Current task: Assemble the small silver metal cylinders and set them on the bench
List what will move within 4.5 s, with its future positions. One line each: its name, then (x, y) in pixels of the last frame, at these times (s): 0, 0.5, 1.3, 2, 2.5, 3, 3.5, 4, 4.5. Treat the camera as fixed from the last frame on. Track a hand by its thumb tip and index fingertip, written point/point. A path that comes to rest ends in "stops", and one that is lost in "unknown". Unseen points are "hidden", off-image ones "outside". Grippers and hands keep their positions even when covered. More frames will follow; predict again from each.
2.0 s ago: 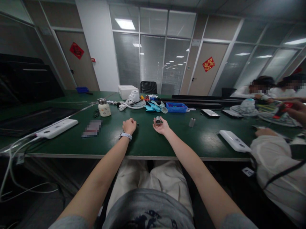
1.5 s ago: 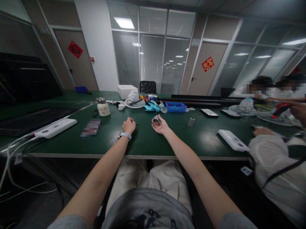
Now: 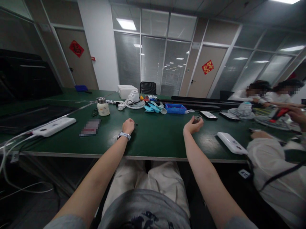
small silver metal cylinder: (197, 120) (201, 126) stops
small silver metal cylinder: (191, 123) (191, 123) (191, 123) (191, 123) (191, 123) (179, 120) (147, 122) (149, 122) (153, 122)
left hand: (131, 123)/(134, 123) (132, 123)/(135, 124) (131, 123)/(134, 124) (131, 123)/(134, 124) (132, 123)/(134, 124) (136, 123)/(139, 124) (145, 120)/(145, 120) (140, 118)/(139, 119) (137, 121)/(136, 121)
right hand: (195, 117)/(199, 117) (199, 125)/(205, 124) (134, 125)/(137, 125) (202, 122)/(202, 123) (187, 121)/(195, 115) (174, 122)/(177, 118) (142, 126)/(145, 121) (144, 126)/(147, 121) (150, 121)/(152, 119)

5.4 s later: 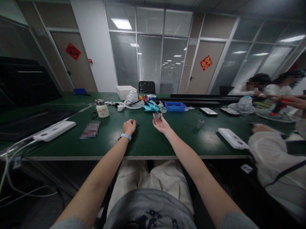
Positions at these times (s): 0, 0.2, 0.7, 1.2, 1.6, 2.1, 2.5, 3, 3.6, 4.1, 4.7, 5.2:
small silver metal cylinder: (200, 124) (200, 124) (200, 124) (200, 124) (200, 124) (200, 124) (200, 124) hidden hidden (202, 120) (149, 121) (145, 123)
small silver metal cylinder: (157, 116) (156, 116) (156, 116) (180, 114) (193, 119) stops
left hand: (135, 121)/(136, 122) (135, 121)/(136, 122) (135, 121)/(136, 122) (135, 121)/(136, 122) (135, 121)/(136, 122) (133, 120)/(134, 121) (132, 120)/(133, 121) (133, 120)/(133, 121) (133, 121)/(133, 121) (134, 121)/(133, 121) (145, 120)/(145, 118) (142, 118)/(141, 118)
right hand: (160, 112)/(157, 115) (158, 113)/(156, 115) (151, 119)/(156, 112) (177, 114)/(181, 110) (190, 120)/(196, 117) (159, 116)/(159, 113) (138, 123)/(140, 123) (189, 113)/(189, 113) (195, 117)/(197, 117) (196, 122)/(200, 118) (146, 125)/(147, 120) (140, 127)/(143, 122)

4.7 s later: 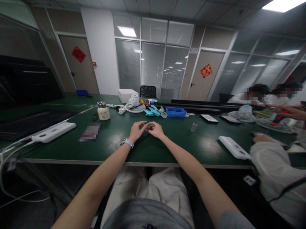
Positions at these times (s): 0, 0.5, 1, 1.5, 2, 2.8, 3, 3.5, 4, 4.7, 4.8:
small silver metal cylinder: (150, 127) (146, 128) (151, 126) (155, 125) (157, 123) (166, 118) (191, 118) (203, 131) stops
tiny black part: hidden hidden (138, 127) (138, 129) (138, 129) (138, 129) (138, 129) (138, 129) (138, 129) (173, 117) hidden
left hand: (147, 125)/(146, 122) (143, 122)/(142, 123) (138, 127)/(136, 127) (135, 125)/(134, 126) stops
right hand: (146, 130)/(148, 125) (141, 132)/(144, 127) (147, 129)/(150, 125) (158, 122)/(154, 123) (156, 121)/(155, 123) (165, 121)/(167, 116) (188, 118)/(193, 115) (201, 131)/(207, 128) (155, 123)/(156, 118) (173, 119)/(173, 118) (191, 120)/(190, 120)

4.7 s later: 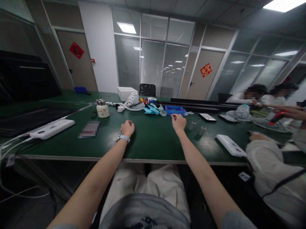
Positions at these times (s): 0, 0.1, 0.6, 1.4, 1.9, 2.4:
small silver metal cylinder: (192, 126) (192, 126) (192, 126) (189, 124) (187, 123) (145, 124)
left hand: (132, 124)/(132, 123) (132, 124)/(132, 123) (132, 124)/(132, 123) (132, 125)/(132, 123) (135, 124)/(135, 123) (144, 122)/(143, 122)
right hand: (172, 117)/(172, 117) (190, 119)/(189, 118) (205, 126)/(205, 126) (188, 123)/(195, 116) (182, 123)/(189, 117) (142, 128)/(144, 118)

